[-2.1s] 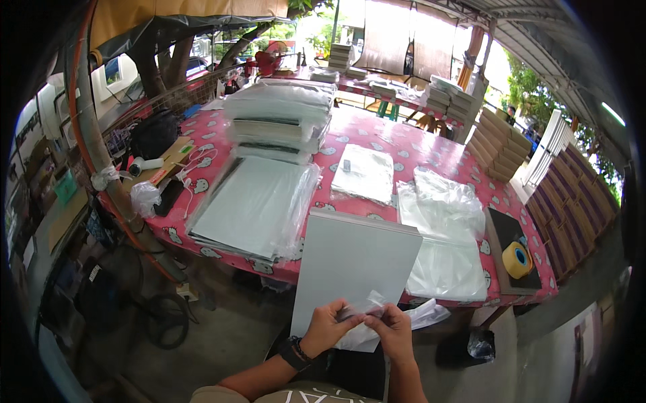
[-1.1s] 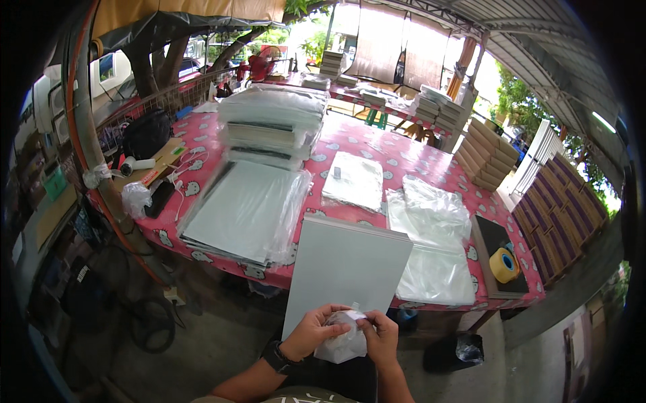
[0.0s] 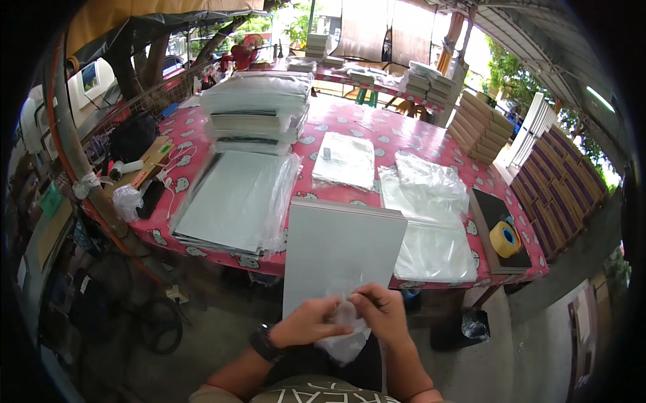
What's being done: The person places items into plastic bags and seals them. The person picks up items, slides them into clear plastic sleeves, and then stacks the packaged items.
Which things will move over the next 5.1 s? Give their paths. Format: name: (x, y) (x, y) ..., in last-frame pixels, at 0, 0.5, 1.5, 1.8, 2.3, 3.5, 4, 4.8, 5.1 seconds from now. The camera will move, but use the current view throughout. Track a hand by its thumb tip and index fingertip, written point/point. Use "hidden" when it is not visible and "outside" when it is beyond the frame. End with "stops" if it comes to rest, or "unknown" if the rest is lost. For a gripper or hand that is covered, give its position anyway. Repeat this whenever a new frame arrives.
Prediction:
clear plastic bag: (344, 334) (379, 338) (345, 303) (359, 311) (344, 240) (341, 284) (327, 218) (226, 163) (228, 195)
gray and black board: (341, 258) (341, 258) (341, 258) (341, 258) (337, 276) (341, 283) (327, 220) (218, 174) (223, 204)
left hand: (343, 329)/(344, 307) (280, 326)/(302, 324) (245, 286)/(263, 274) (266, 311)/(285, 291) (282, 221)/(295, 199) (287, 322)/(282, 320) (266, 281)/(262, 265) (173, 207)/(151, 209) (184, 229)/(168, 236)
right hand: (351, 308)/(349, 308) (444, 286)/(420, 275) (411, 292)/(399, 290) (429, 291)/(411, 286) (410, 240)/(408, 218) (371, 342)/(375, 335) (383, 300)/(383, 297) (357, 278)/(355, 263) (387, 294)/(399, 287)

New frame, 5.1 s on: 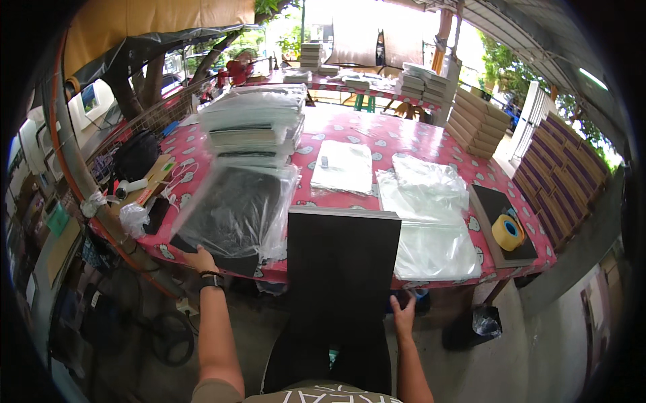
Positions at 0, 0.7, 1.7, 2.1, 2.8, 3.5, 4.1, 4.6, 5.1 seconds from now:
clear plastic bag: hidden hidden (417, 232) (422, 256) (376, 285) (370, 317) (409, 319) (377, 327) (365, 336)
left hand: (195, 241)/(180, 248) (249, 273)/(228, 267) (277, 310)/(265, 300) (378, 296)/(381, 285) (328, 302)/(330, 291) (343, 307)/(348, 274) (359, 308)/(367, 296) (354, 304)/(345, 304) (345, 295)/(345, 305)
right hand: (393, 298)/(405, 290) (397, 301)/(402, 297) (414, 206)/(421, 206) (379, 315)/(387, 288) (421, 255)/(412, 247) (355, 296)/(359, 291) (359, 300)/(364, 295) (361, 305)/(364, 301) (355, 304)/(358, 302)

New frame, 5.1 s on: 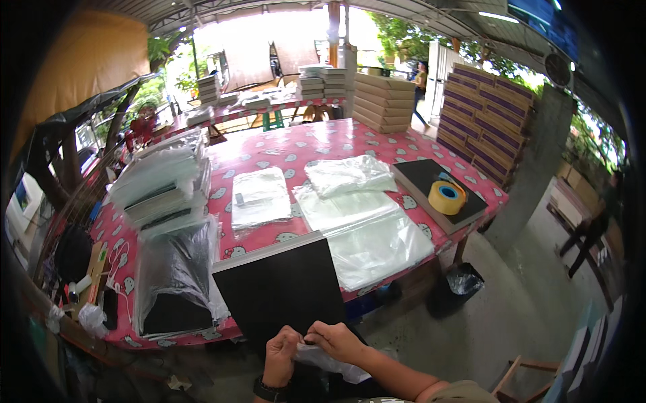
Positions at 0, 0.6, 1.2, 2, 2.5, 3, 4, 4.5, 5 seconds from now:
clear plastic bag: (333, 363) (333, 359) (332, 356) (323, 331) (319, 328) (319, 335) (340, 333) (335, 330) (284, 350)
left hand: (294, 335)/(300, 343) (293, 337)/(297, 347) (290, 345)/(295, 349) (296, 320)/(288, 301) (301, 328)/(293, 303) (297, 318)/(286, 297) (298, 338)/(301, 329) (265, 345)/(284, 339) (196, 350)/(220, 327)
right hand: (310, 337)/(312, 334) (310, 344)/(310, 343) (314, 342)/(314, 339) (323, 329)/(320, 305) (311, 315)/(309, 304) (306, 314)/(309, 313) (305, 327)/(306, 325) (399, 273)/(380, 263) (359, 366)/(346, 365)

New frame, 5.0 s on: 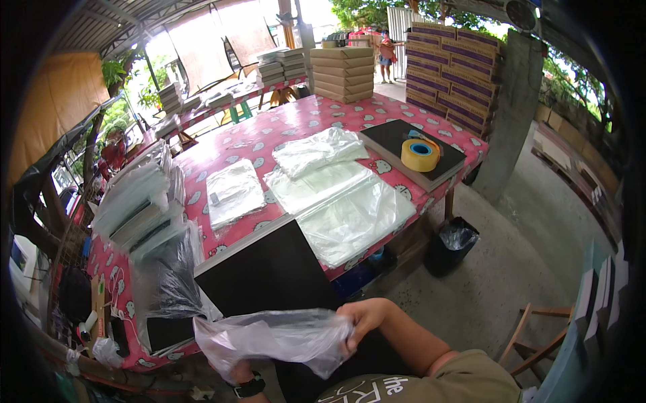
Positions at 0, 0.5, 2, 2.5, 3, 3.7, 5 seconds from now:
clear plastic bag: (275, 341) (265, 350) (259, 278) (246, 268) (255, 266) (269, 284) (347, 381)
gray and black board: (264, 277) (264, 277) (264, 277) (264, 277) (264, 277) (271, 296) (347, 381)
left hand: (196, 356)/(212, 329) (208, 342)/(190, 337) (196, 325)/(201, 310) (192, 311)/(186, 305) (203, 286)/(194, 283) (235, 335)/(230, 330) (256, 396)/(269, 387)
right hand: (351, 345)/(338, 346) (342, 332)/(325, 329) (339, 259)/(326, 256) (335, 259)/(324, 250) (327, 261)/(321, 257) (348, 295)/(344, 292) (357, 328)/(349, 325)

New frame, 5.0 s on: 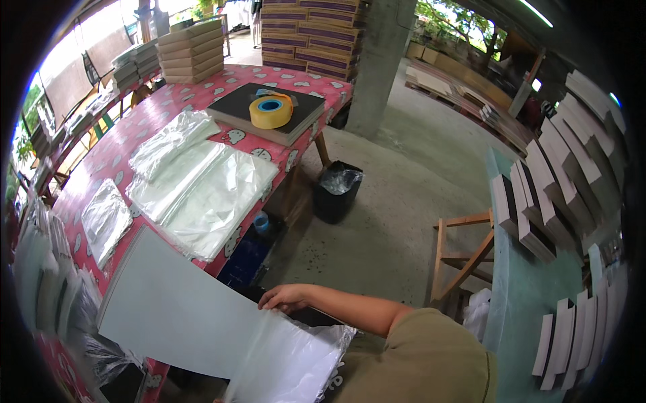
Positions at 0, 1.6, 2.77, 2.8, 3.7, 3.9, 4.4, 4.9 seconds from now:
clear plastic bag: (291, 363) (281, 374) stops
gray and black board: (289, 365) (279, 375) stops
clear plastic bag: hidden (222, 268) (219, 325) (220, 325) (215, 335) (208, 359) (223, 317) (196, 307)
left hand: outside/(230, 401) (221, 339)/(196, 318) (166, 343)/(174, 337) (165, 344)/(173, 337) (180, 359)/(163, 340) (212, 364)/(196, 335) outside/(187, 396) (183, 402)/(185, 371)
right hand: (267, 309)/(260, 309) (206, 346)/(210, 334) (189, 330)/(194, 322) (188, 329)/(193, 320) (196, 285)/(198, 294) (185, 352)/(188, 347) (244, 205)/(218, 207) (230, 204)/(205, 202)

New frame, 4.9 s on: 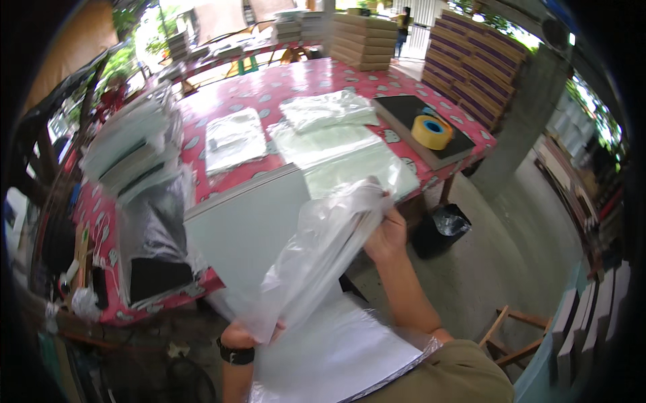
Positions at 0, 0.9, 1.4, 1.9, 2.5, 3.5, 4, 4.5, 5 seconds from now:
clear plastic bag: (333, 358) (333, 358) (333, 358) (337, 378) (332, 368) (142, 248) (155, 242) hidden hidden
gray and black board: (331, 358) (331, 358) (331, 358) (337, 378) (331, 368) (140, 249) (153, 242) hidden hidden
clear plastic bag: (313, 257) (261, 218) (278, 261) (336, 366) (329, 359) (150, 232) (155, 236) stops
gray and black board: (254, 237) (275, 262) (281, 262) (338, 366) (334, 357) (147, 236) (152, 238) stops
left hand: (223, 327)/(250, 302) (181, 244)/(182, 238) (239, 308)/(244, 308) (263, 325)/(260, 336) (270, 340)/(272, 334) (144, 267)/(138, 269) (153, 279)/(145, 290) (190, 313)/(176, 306) (193, 305)/(180, 294)
right hand: (392, 192)/(374, 178) (332, 181)/(324, 186) (351, 267)/(347, 265) (349, 290)/(346, 287) (349, 310)/(341, 304) (305, 258)/(294, 259) (354, 228)/(354, 228) (340, 204)/(347, 206) (364, 184)/(366, 186)

